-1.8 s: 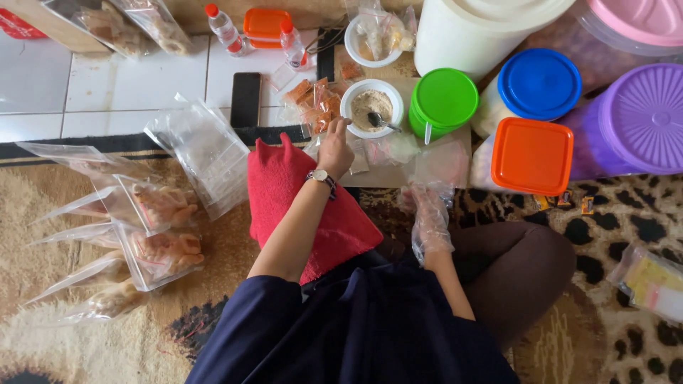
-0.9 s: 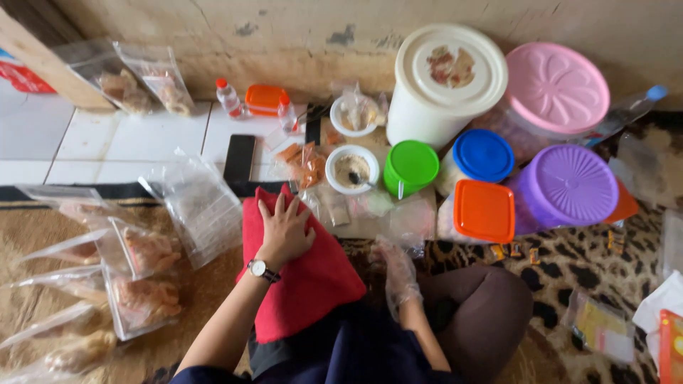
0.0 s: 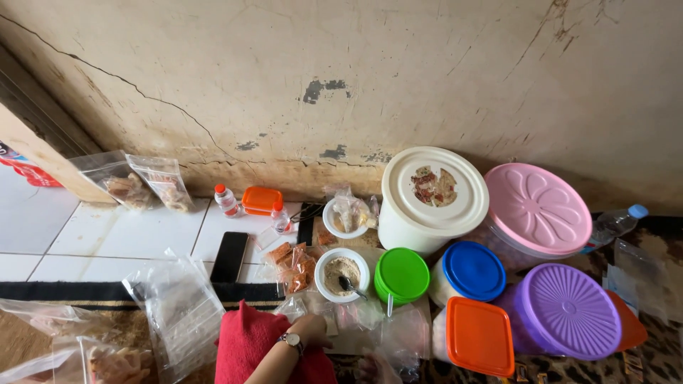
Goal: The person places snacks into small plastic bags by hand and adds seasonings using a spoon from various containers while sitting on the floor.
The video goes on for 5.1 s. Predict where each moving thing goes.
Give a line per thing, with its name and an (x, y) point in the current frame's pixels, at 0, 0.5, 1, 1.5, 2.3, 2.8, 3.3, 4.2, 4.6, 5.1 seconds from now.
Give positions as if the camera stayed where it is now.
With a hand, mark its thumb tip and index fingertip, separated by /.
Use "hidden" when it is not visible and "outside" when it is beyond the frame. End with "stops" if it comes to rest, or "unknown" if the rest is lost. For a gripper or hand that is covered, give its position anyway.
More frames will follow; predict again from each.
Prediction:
left hand: (331, 348)/(319, 341) (334, 335)/(324, 332) (335, 330)/(328, 326) (330, 328)/(326, 324) (337, 332)/(333, 331) (337, 337)/(333, 338) (340, 339)/(335, 335) (339, 332)/(342, 329) (342, 334)/(344, 327) (343, 337)/(344, 328)
right hand: (361, 348)/(375, 363) (373, 346)/(376, 355) (380, 346)/(374, 351) (378, 347)/(377, 351) (386, 353)/(376, 352) (383, 357)/(374, 357) (381, 356)/(374, 355) (382, 356)/(377, 358) (378, 355)/(374, 354) (377, 327)/(388, 321)

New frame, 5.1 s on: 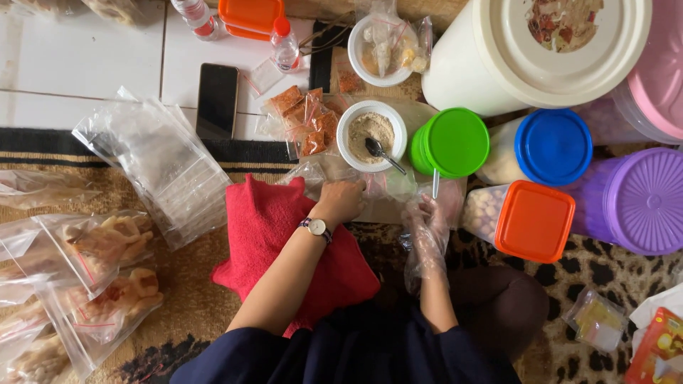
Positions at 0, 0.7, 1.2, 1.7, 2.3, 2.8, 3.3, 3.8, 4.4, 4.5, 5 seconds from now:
small clear plastic bag: hidden hidden hidden hidden (414, 226) (402, 221) (404, 221) (401, 224) (391, 219) (389, 211) (383, 205)
left hand: (362, 201)/(362, 190) (361, 205)/(360, 192) (361, 205)/(359, 190) (356, 205)/(354, 189) (395, 238)/(410, 195) (394, 235)/(404, 207) (404, 239)/(405, 209) (398, 240)/(405, 212) (399, 229)/(396, 210) (394, 220)/(390, 203) (398, 211)/(390, 191)
right hand: (408, 201)/(419, 193) (397, 188)/(400, 182) (384, 192)/(401, 169) (397, 187)/(399, 185) (407, 236)/(410, 234) (410, 233)/(410, 233) (408, 225)/(402, 224) (405, 227)/(401, 225) (426, 218)/(425, 215) (418, 213)/(421, 206) outside

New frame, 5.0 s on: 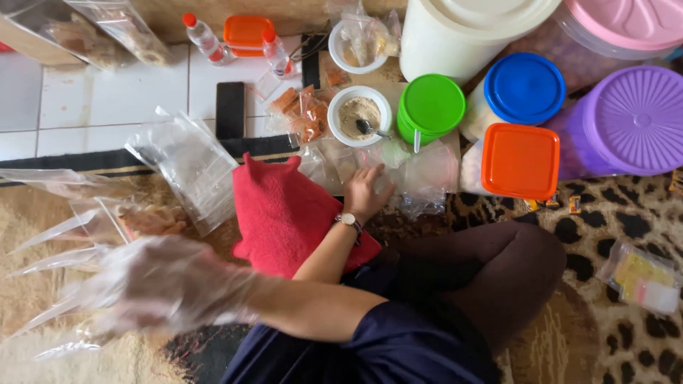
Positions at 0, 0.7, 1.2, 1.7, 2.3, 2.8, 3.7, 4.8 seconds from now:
round green lid: (434, 102) (434, 102) (434, 102) (434, 122) (431, 122) (436, 124) (518, 114) (513, 104)
white plastic spoon: (417, 139) (417, 139) (417, 139) (417, 139) (417, 139) (417, 139) (417, 139) (433, 130)
small clear plastic bag: (377, 177) (359, 140) (330, 152) (332, 149) (339, 155) (340, 156) (344, 157) (344, 163)
left hand: (393, 182)/(383, 164) (373, 142)/(357, 128) (346, 151)/(326, 133) (348, 154)/(329, 135) (354, 157)/(339, 141) (355, 158)/(341, 144) (357, 161)/(344, 146) (362, 162)/(347, 147)
right hand: (102, 313)/(89, 300) (274, 246)/(276, 228) (419, 161)/(420, 144) (431, 159)/(433, 151) (426, 155)/(421, 128) (433, 158)/(432, 147) (519, 150)/(517, 138) (447, 137)/(447, 133)

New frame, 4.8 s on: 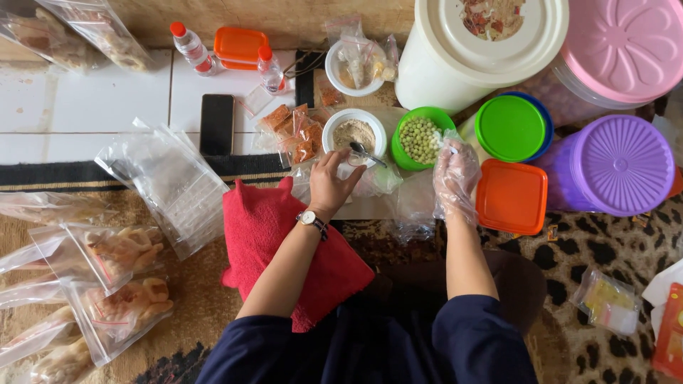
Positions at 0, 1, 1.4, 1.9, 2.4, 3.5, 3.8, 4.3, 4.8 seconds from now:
white plastic spoon: (439, 140) (431, 158) (420, 157) (423, 157) (433, 156) (502, 71) (497, 44) (493, 2) (529, 2)
small clear plastic bag: (348, 169) (358, 176) (357, 176) (357, 167) (365, 162) (417, 116) (409, 122) (410, 120) (400, 108)
left hand: (365, 168)/(351, 152) (364, 186)/(355, 171) (365, 185)/(353, 171) (368, 175)/(356, 156) (376, 171)/(364, 147) (422, 128)/(420, 99) (420, 133)/(415, 107) (422, 132)/(411, 108) (414, 114)/(400, 92)
right hand: (448, 147)/(447, 143) (422, 150)/(423, 151) (415, 153)/(412, 152) (443, 158)/(440, 158) (454, 172)/(446, 168) (502, 121)/(490, 123) (488, 99)/(477, 104) (455, 86)/(452, 85) (482, 102)/(474, 97)

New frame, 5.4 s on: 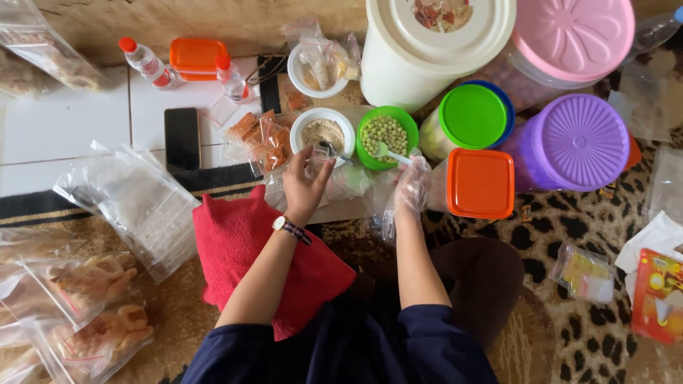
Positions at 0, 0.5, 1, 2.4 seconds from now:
white plastic spoon: (392, 155) (402, 151) (417, 137) (424, 116)
small clear plastic bag: (318, 163) (331, 162) (374, 121) (376, 125)
left hand: (333, 161)/(314, 147) (344, 167)/(326, 151) (380, 132)/(369, 108) (387, 130)/(374, 112)
right hand: (417, 157)/(405, 158) (427, 165)/(418, 158) (445, 161)/(438, 151) (461, 114)/(449, 115)

